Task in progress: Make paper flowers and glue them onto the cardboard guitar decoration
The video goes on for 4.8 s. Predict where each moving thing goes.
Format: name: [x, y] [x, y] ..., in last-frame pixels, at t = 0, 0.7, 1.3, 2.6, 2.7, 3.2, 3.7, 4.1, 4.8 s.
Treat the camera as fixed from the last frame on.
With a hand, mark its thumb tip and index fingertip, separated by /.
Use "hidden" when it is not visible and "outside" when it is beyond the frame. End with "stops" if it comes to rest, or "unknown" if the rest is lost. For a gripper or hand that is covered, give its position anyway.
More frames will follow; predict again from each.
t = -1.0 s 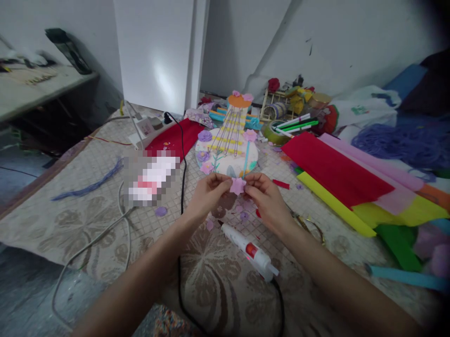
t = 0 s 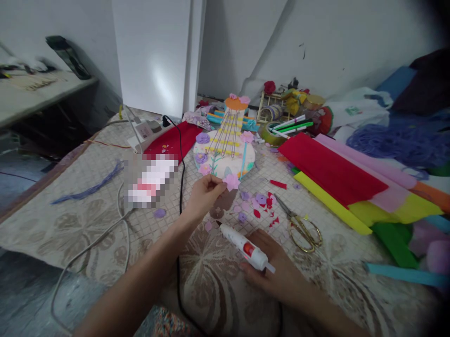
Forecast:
pink paper flower: [231, 182] [223, 172] [231, 184] [229, 199] stops
gold-handled scissors: [295, 222] [295, 222] [295, 222] [301, 216] [309, 216] [324, 217] [334, 222] stops
left hand: [228, 184]/[224, 187] [220, 176]/[215, 178] [229, 187]/[223, 191] [222, 195]/[220, 199] [220, 190]/[217, 195] [215, 177]/[214, 170] [219, 160]/[219, 157] [229, 152]/[229, 154] [229, 162]/[228, 167]
right hand: [241, 264]/[240, 255] [241, 272]/[243, 265] [251, 299]/[241, 261] [306, 231]/[304, 222] [310, 228]/[311, 221] [312, 226]/[310, 224] [281, 229]/[267, 221] [276, 216]/[266, 214] [278, 212]/[272, 209]

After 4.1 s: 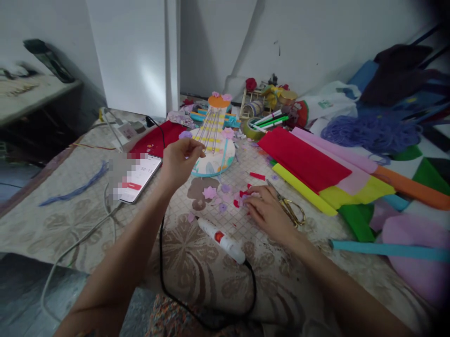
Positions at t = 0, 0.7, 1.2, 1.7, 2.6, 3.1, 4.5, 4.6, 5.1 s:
gold-handled scissors: [287, 205] [287, 205] [287, 205] [287, 205] [287, 205] [282, 200] [242, 173] [245, 177] [242, 206]
small pink paper piece: hidden hidden [241, 190] [235, 186] [231, 184] [230, 182] [231, 182] [229, 180] [225, 177]
left hand: [201, 148]/[203, 150] [204, 157]/[205, 162] [221, 174]/[222, 173] [229, 184]/[228, 187] [229, 184]/[227, 186] [229, 183]/[226, 186] [229, 183]/[227, 186] [227, 180]/[225, 184] [224, 178]/[220, 180]
right hand: [250, 204]/[242, 203] [252, 201]/[246, 199] [245, 189]/[246, 190] [239, 185]/[240, 183] [271, 189]/[266, 188] [286, 208]/[292, 210] [238, 179]/[239, 188] [245, 181]/[241, 193] [238, 215]/[249, 225]

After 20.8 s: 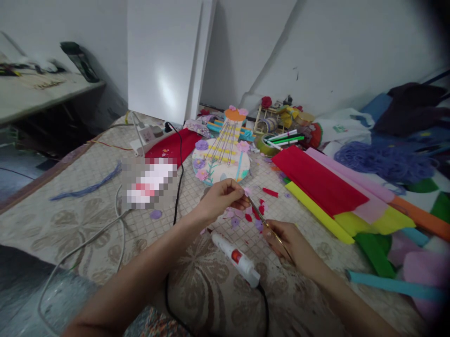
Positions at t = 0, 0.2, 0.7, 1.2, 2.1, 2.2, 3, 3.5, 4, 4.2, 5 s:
gold-handled scissors: [267, 226] [267, 225] [276, 196] [267, 189] [265, 191] [265, 191] [268, 227] stops
right hand: [258, 232]/[271, 245] [258, 234]/[270, 245] [258, 203]/[259, 203] [253, 198]/[254, 201] [251, 198]/[252, 201] [250, 197]/[252, 201] [262, 229]/[269, 247] [257, 232]/[269, 245] stops

